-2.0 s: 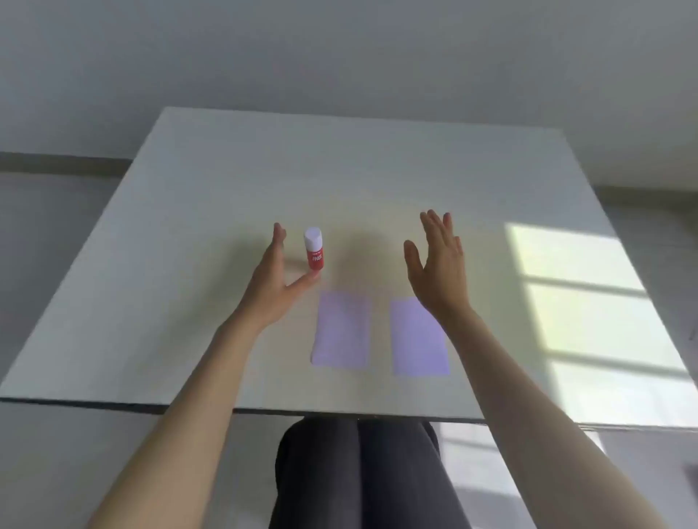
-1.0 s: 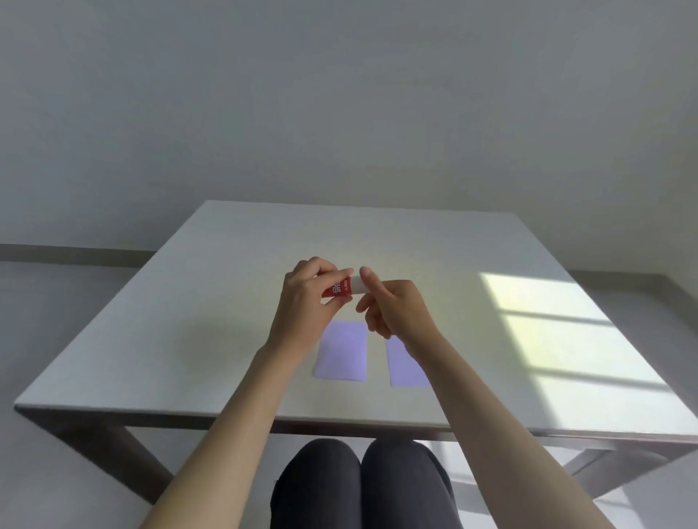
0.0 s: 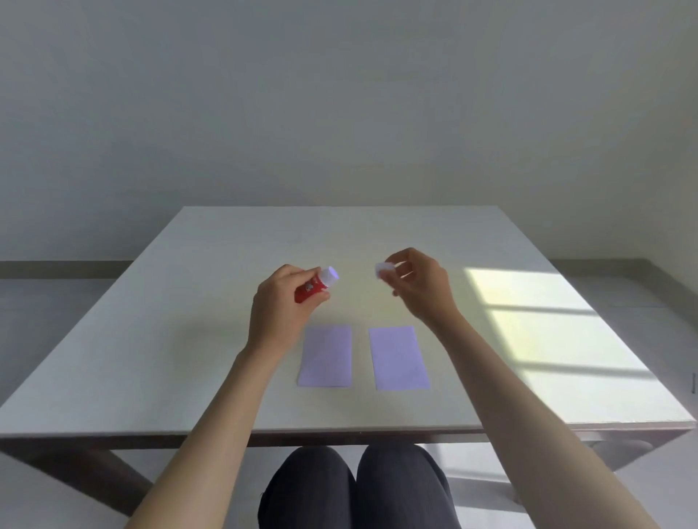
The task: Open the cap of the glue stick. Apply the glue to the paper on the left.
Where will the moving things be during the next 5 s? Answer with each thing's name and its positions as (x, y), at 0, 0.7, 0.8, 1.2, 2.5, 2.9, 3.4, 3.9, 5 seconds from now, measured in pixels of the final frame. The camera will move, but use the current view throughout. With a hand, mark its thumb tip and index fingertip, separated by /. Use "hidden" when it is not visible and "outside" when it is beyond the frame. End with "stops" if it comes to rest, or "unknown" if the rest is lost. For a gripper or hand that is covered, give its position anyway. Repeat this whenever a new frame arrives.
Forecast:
red glue stick: (313, 286) (323, 283) (329, 281) (347, 284) (347, 300) (376, 315) (330, 320) (343, 326) (365, 344)
white glue stick cap: (384, 269) (424, 300) stops
left hand: (328, 291)/(324, 272) (328, 271)/(321, 266) (331, 269)/(328, 268) (353, 272)/(349, 267) (348, 291)/(358, 279) (306, 355)/(308, 306) (321, 366)/(288, 295) (321, 368)/(299, 300) (320, 375)/(321, 324)
right hand: (379, 270)/(385, 267) (355, 309)/(360, 279) (348, 308)/(347, 295) (364, 297)/(376, 321) (371, 291)/(342, 302) (384, 300)/(387, 311) (319, 312)/(328, 319) (330, 321)/(337, 320) (358, 342)/(357, 344)

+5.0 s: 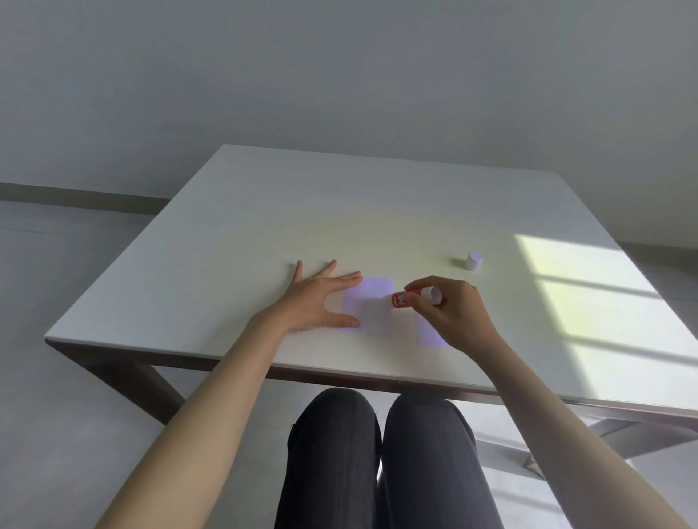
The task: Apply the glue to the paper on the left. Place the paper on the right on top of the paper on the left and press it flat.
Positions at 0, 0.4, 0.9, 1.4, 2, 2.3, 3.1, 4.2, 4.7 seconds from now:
red glue stick: (412, 298) (406, 280) (406, 275) (401, 307) (358, 235) (347, 219) (339, 233) stops
lilac paper with markings on one side: (366, 307) (366, 307) (366, 307) (366, 307) (366, 307) (366, 307) (366, 296) (416, 308) (436, 297)
left hand: (360, 323)/(362, 274) (360, 323)/(361, 273) (359, 325)/(358, 269) (355, 294)/(356, 258) (359, 237)/(356, 232) (351, 217)/(345, 222) (341, 235)/(334, 230) (342, 319)/(350, 320) (412, 322)/(402, 314)
right hand: (405, 295)/(404, 296) (400, 275)/(400, 277) (398, 275)/(400, 267) (410, 313)/(391, 313) (380, 324)/(359, 322) (385, 337)/(371, 332) (320, 364)/(352, 328) (430, 310)/(431, 318) (475, 315)/(472, 322)

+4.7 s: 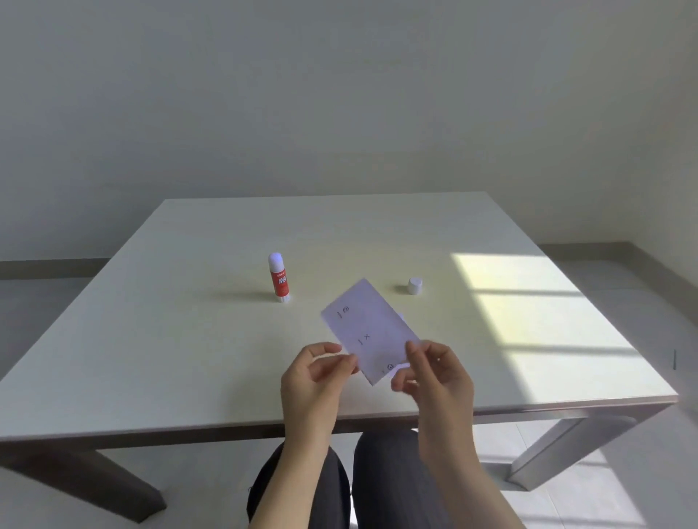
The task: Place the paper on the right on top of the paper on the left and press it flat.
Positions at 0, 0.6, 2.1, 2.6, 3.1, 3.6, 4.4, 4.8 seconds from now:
lilac paper with markings on one side: (371, 330) (389, 332) (350, 342) stops
left hand: (353, 358)/(341, 352) (369, 340)/(353, 323) (335, 358)/(332, 314) (338, 362)/(332, 314) stops
right hand: (408, 342)/(406, 350) (410, 346)/(424, 358) (373, 348)/(360, 321) (347, 356)/(340, 322) (357, 335)/(359, 301) (348, 385)/(349, 340) (326, 369)/(337, 323) (345, 359)/(350, 318)

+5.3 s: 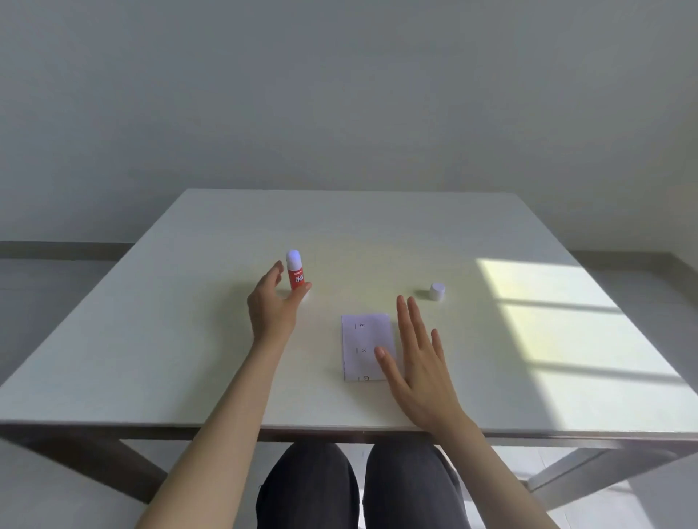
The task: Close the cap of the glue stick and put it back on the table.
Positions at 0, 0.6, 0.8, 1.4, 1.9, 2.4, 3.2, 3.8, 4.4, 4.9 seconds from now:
red glue stick: (297, 275) (356, 279) (353, 272) (361, 285) (362, 288) (358, 286) (329, 295) (338, 308) (339, 305) (314, 272)
white glue stick cap: (436, 291) (436, 291) (436, 291) (436, 291) (436, 291) (436, 291) (433, 295) (363, 306) (360, 304) (312, 256)
left hand: (305, 284)/(287, 269) (352, 275)/(363, 269) (353, 270)/(362, 266) (367, 282)/(369, 280) (366, 281)/(368, 280) (370, 275)/(355, 280) (344, 302)/(330, 296) (348, 314)/(337, 306) (350, 309)/(335, 301) (329, 273)/(303, 274)
right hand: (380, 345)/(402, 296) (384, 299)/(347, 323) (371, 297)/(354, 311) (376, 311)/(360, 322) (381, 313)/(358, 324) (383, 299)/(361, 312) (431, 296)/(425, 284) (361, 286)/(378, 316) (350, 289)/(382, 313) (416, 271)/(415, 311)

